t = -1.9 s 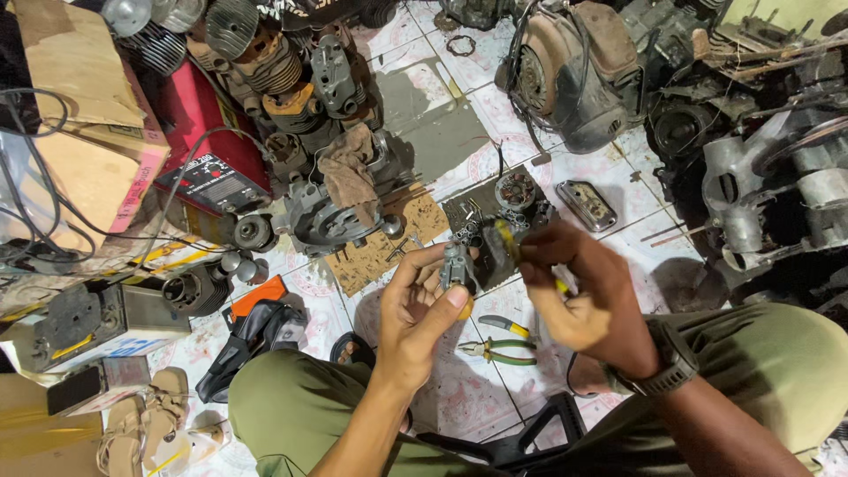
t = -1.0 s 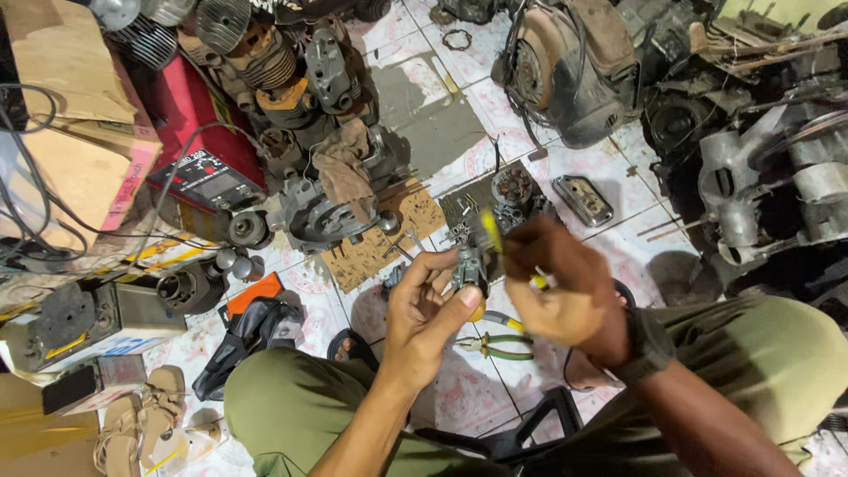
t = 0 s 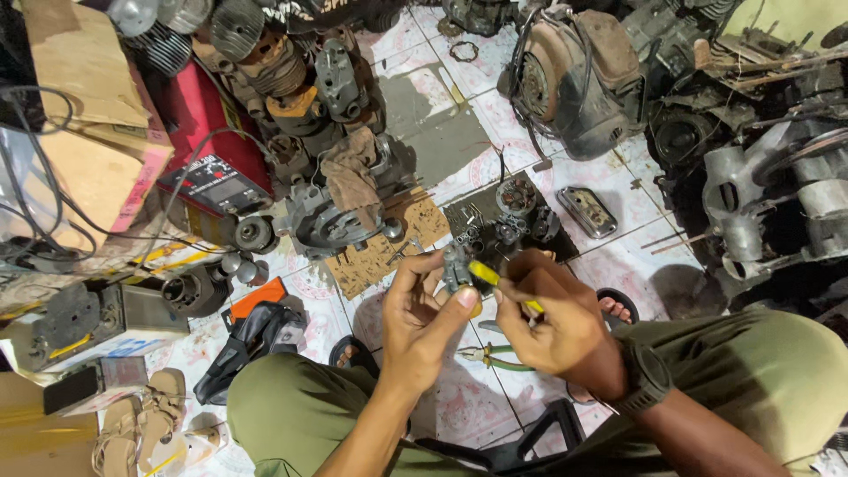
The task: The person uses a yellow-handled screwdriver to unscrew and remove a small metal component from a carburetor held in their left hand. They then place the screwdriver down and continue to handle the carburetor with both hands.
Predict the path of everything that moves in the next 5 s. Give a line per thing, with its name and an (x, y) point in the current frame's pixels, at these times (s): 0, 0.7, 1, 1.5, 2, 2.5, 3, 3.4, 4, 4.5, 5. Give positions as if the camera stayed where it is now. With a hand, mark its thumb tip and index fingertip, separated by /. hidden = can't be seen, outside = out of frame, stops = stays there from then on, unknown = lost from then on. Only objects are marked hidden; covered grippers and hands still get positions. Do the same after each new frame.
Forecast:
metal carburetor part with yellow float: (460, 273) (457, 272) (455, 273) (464, 274) (462, 276) (469, 279) (461, 277) (470, 288) (460, 282) (453, 289) (470, 292)
yellow-handled wire brush: (509, 289) (518, 286) (508, 292) (528, 264) (511, 287) (522, 250) (516, 288) (509, 284) (526, 268) (529, 269) (532, 252)
left hand: (469, 292)/(454, 270) (457, 294)/(445, 259) (459, 294)/(449, 262) (464, 294)/(458, 259) (462, 298)/(454, 264) (469, 299)/(461, 265) (459, 296)/(452, 266) (479, 312)/(472, 286) (471, 300)/(460, 267) (474, 300)/(461, 263) (491, 305)/(479, 266)
right hand: (494, 299)/(503, 300) (514, 287)/(519, 290) (499, 292)/(510, 297) (522, 260)/(529, 270) (505, 291)/(515, 297) (518, 249)/(524, 255) (510, 292)/(523, 293) (514, 292)/(515, 294) (528, 279)/(524, 267) (536, 298)/(501, 275) (535, 257)/(521, 251)

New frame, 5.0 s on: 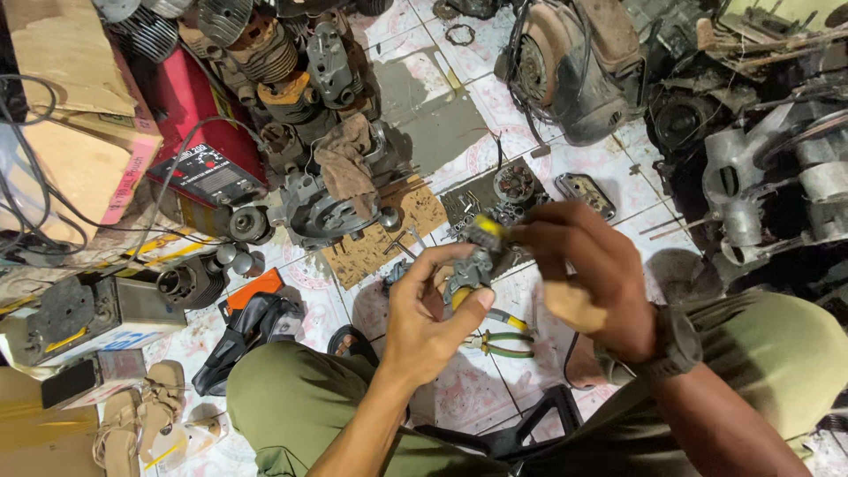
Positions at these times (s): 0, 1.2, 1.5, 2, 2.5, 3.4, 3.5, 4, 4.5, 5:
metal carburetor part with yellow float: (466, 281) (453, 275) (445, 270) (439, 259) (444, 261) (434, 258) (432, 256) (435, 243) (429, 252) (438, 251)
yellow-handled wire brush: (530, 240) (528, 245) (525, 258) (522, 258) (536, 253) (540, 241) (542, 239) (536, 247) (539, 254) (526, 267)
left hand: (488, 294)/(476, 255) (475, 285)/(463, 240) (470, 285)/(443, 233) (462, 276)/(442, 230) (465, 283)/(450, 236) (454, 279)/(403, 210) (449, 286)/(398, 238) (439, 278)/(408, 240) (437, 288)/(407, 250) (445, 286)/(417, 253)
right hand: (533, 244)/(519, 239) (528, 248)/(524, 237) (522, 261)/(519, 248) (517, 265)/(505, 253) (529, 259)/(507, 256) (540, 239)/(536, 235) (542, 238)/(541, 233) (527, 251)/(524, 240) (530, 257)/(531, 247) (515, 266)/(510, 260)

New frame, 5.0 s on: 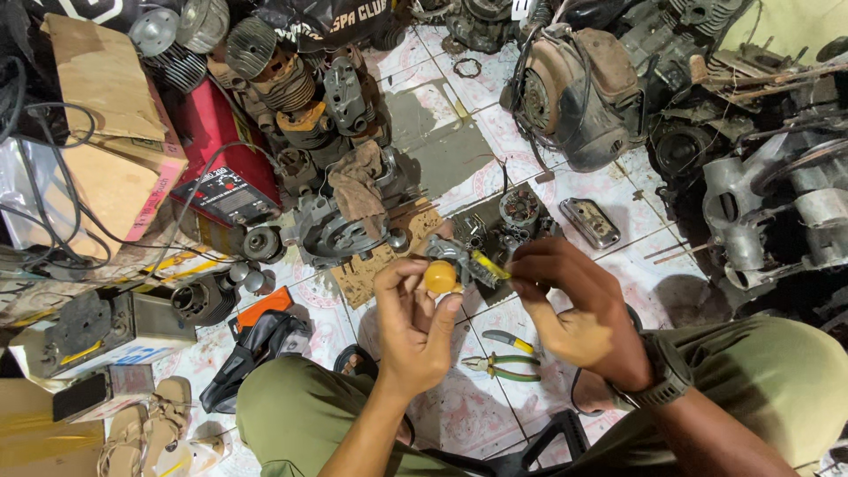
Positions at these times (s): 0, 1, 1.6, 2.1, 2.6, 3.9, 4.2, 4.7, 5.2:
metal carburetor part with yellow float: (445, 268) (455, 267) (463, 273) (464, 277) (459, 269) (461, 268) (462, 270) (470, 272) (473, 273)
yellow-handled wire brush: (527, 282) (540, 267) (561, 256) (530, 287) (537, 282) (523, 290) (516, 289) (520, 291) (549, 260)
left hand: (451, 300)/(425, 269) (457, 301)/(433, 270) (464, 309)/(440, 276) (466, 310)/(447, 279) (463, 301)/(443, 269) (464, 300)/(443, 269) (467, 301)/(448, 270) (471, 304)/(455, 272) (471, 306)/(455, 276)
right hand: (517, 282)/(512, 276) (531, 269)/(530, 259) (550, 260)/(559, 253) (519, 294)/(518, 284) (531, 294)/(536, 286) (515, 298)/(521, 305) (511, 299)/(516, 299) (509, 292)/(522, 299) (538, 262)/(549, 255)

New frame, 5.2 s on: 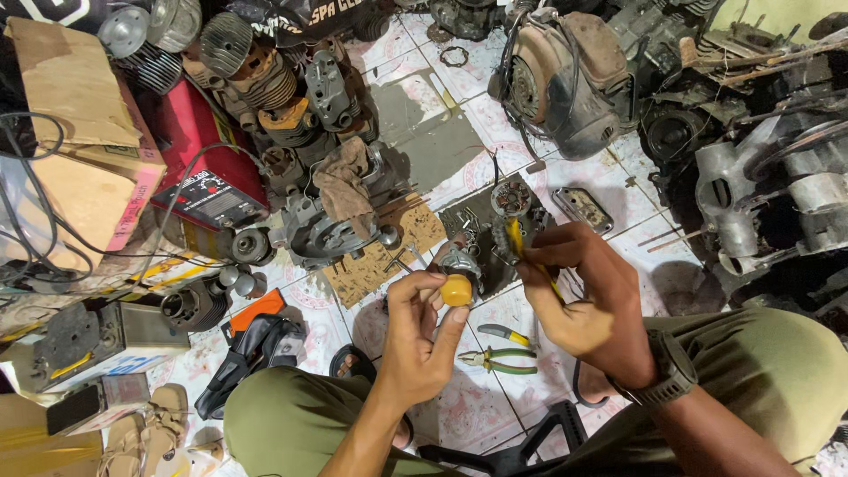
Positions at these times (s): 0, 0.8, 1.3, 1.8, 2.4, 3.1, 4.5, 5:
metal carburetor part with yellow float: (458, 280) (460, 282) (460, 278) (463, 281) (469, 288) (466, 284) (431, 267) (439, 272)
yellow-handled wire brush: (535, 265) (519, 280) (506, 288) (503, 288) (502, 286) (533, 255) (501, 284) (496, 294)
left hand: (458, 314)/(440, 283) (462, 307)/(448, 280) (468, 313)/(438, 270) (473, 316)/(433, 267) (479, 322)/(441, 272) (471, 325)/(433, 267) (429, 294)/(409, 259) (437, 297)/(423, 265)
right hand: (524, 267)/(535, 260) (504, 285)/(509, 273) (505, 309)/(512, 304) (498, 300)/(508, 297) (494, 295)/(501, 289) (532, 267)/(542, 261) (499, 279)/(502, 278) (485, 302)/(488, 302)

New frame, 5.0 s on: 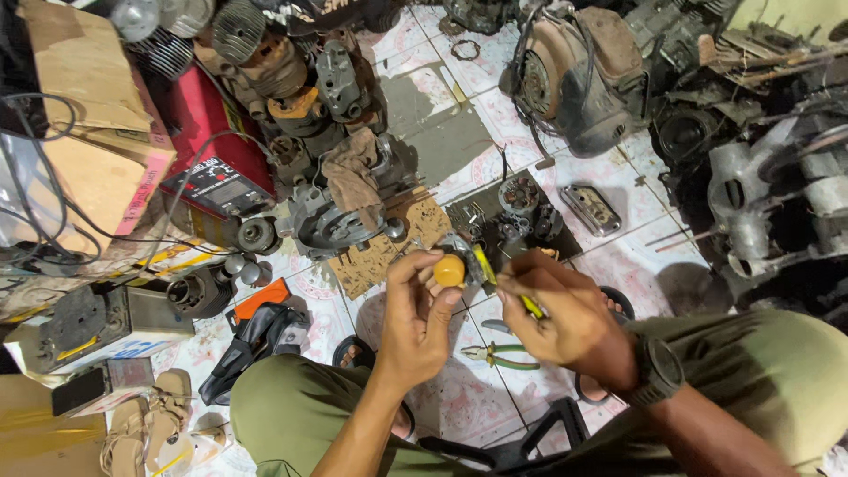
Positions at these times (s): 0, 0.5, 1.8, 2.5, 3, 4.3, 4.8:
yellow-handled wire brush: (510, 286) (504, 288) (530, 274) (535, 258) (542, 268) (538, 256) (539, 252)
left hand: (449, 289)/(436, 255) (442, 286)/(429, 252) (431, 281)/(420, 236) (450, 294)/(417, 239) (466, 296)/(422, 260) (450, 292)/(420, 236) (469, 302)/(437, 262)
right hand: (499, 294)/(502, 294) (490, 295)/(496, 298) (525, 276)/(531, 271) (536, 265)/(544, 251) (536, 274)/(547, 262) (539, 264)/(549, 251) (537, 259)/(545, 245)

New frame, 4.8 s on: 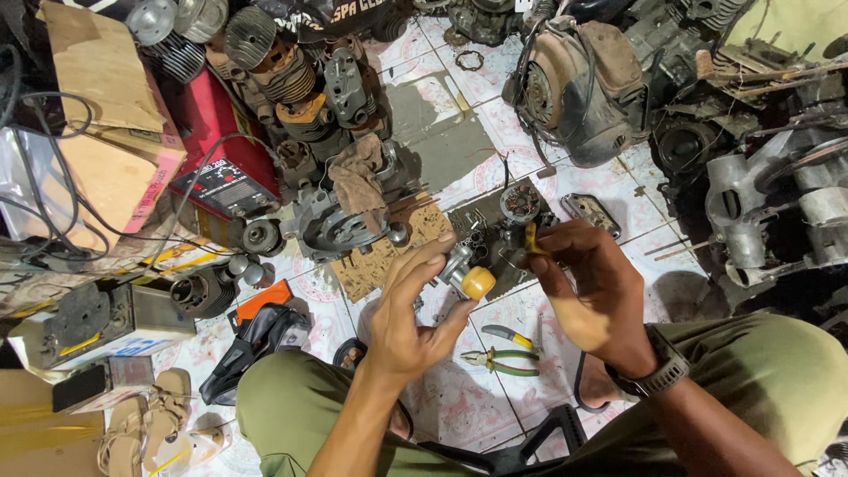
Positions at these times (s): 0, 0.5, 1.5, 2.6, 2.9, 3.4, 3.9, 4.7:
metal carburetor part with yellow float: (466, 274) (474, 288) (486, 286) (471, 265) (485, 270) (492, 267) (494, 271) (471, 269)
yellow-handled wire brush: (542, 253) (544, 260) (536, 272) (538, 261) (531, 266) (536, 263) stops
left hand: (474, 299)/(444, 259) (475, 305)/(452, 272) (491, 311)/(469, 268) (438, 277)/(453, 250) (453, 272)/(461, 263) (480, 288)/(470, 273) (480, 293)/(480, 271) (464, 283)/(470, 259)
right hand: (539, 260)/(547, 246) (547, 267)/(552, 254) (519, 295)/(536, 263) (521, 270)/(535, 241) (516, 278)/(534, 249) (522, 276)/(540, 251) (526, 277)/(539, 246) (532, 271)/(544, 251)

